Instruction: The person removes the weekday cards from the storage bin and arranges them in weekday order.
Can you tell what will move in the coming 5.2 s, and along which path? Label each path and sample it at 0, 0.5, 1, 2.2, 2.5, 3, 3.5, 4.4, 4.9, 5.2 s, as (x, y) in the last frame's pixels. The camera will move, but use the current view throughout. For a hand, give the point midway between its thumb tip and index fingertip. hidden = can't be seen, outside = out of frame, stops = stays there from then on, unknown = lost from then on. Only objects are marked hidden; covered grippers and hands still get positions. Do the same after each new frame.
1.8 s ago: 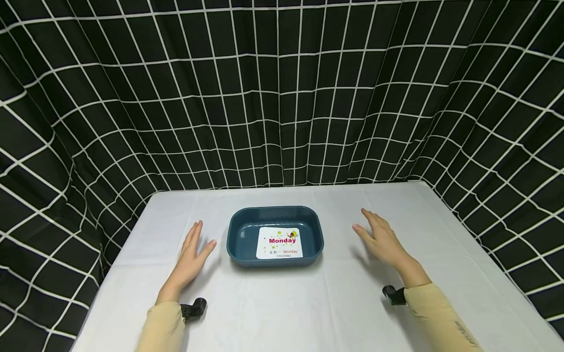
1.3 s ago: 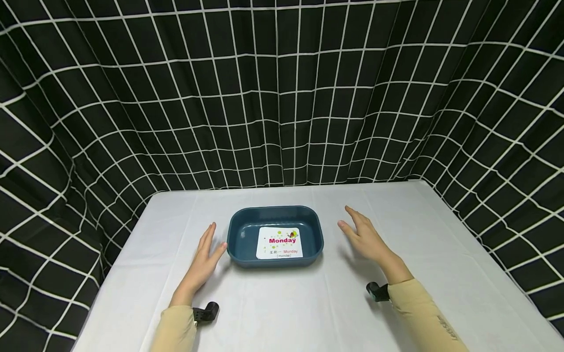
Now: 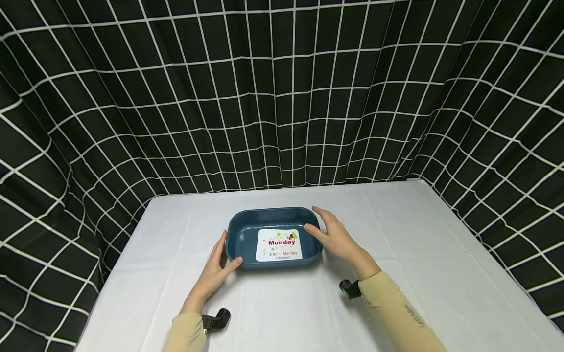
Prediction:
Monday flashcard: (279, 244) (279, 244) (279, 244) (279, 244) (279, 244) (280, 245) (279, 243) (277, 239) (278, 222) (301, 205)
right hand: (314, 216) (298, 220) (291, 230) (292, 240) (293, 242) (297, 242) (299, 246) (298, 240) (298, 226) (320, 210)

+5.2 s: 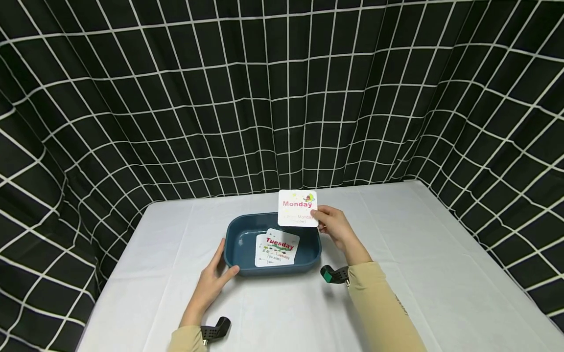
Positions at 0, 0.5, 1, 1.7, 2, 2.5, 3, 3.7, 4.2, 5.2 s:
Monday flashcard: (298, 208) (341, 214) (337, 230) (335, 233) stops
right hand: (317, 213) (361, 217) (357, 231) (357, 236) (356, 237) (357, 236) (356, 228) (323, 212) (302, 215) (287, 231)

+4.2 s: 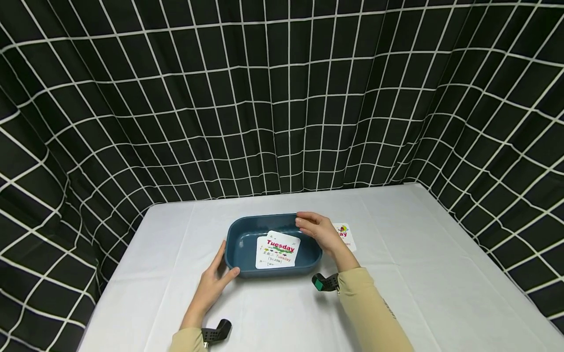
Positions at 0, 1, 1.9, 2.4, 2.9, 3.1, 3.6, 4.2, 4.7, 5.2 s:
Tuesday flashcard: (279, 248) (279, 248) (279, 248) (280, 249) (280, 249) (280, 249) (281, 248) (282, 232) (313, 223) (359, 230)
right hand: (302, 217) (288, 233) (291, 244) (292, 247) (294, 244) (295, 244) (293, 237) (300, 223) (333, 213) (377, 217)

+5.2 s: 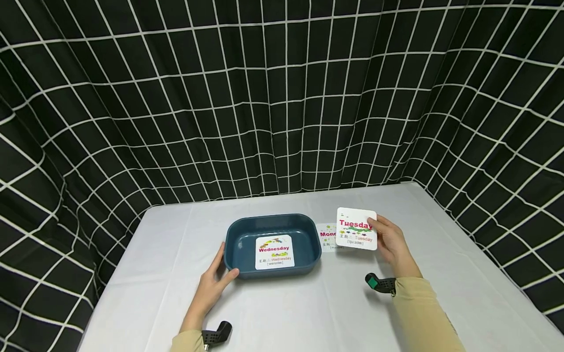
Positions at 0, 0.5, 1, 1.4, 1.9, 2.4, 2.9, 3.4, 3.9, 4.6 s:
Tuesday flashcard: (357, 229) (376, 232) (371, 232) stops
right hand: (375, 216) (393, 220) (396, 222) (394, 220) (393, 228) (396, 226) (379, 210) (343, 202) (300, 211) (285, 226)

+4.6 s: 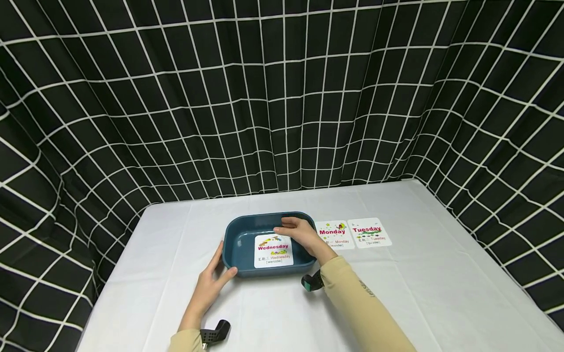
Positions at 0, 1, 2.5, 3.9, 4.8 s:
Wednesday flashcard: (273, 250) (273, 250) (273, 245) (310, 225) (382, 224)
right hand: (284, 224) (284, 236) (292, 236) (334, 218) (404, 216)

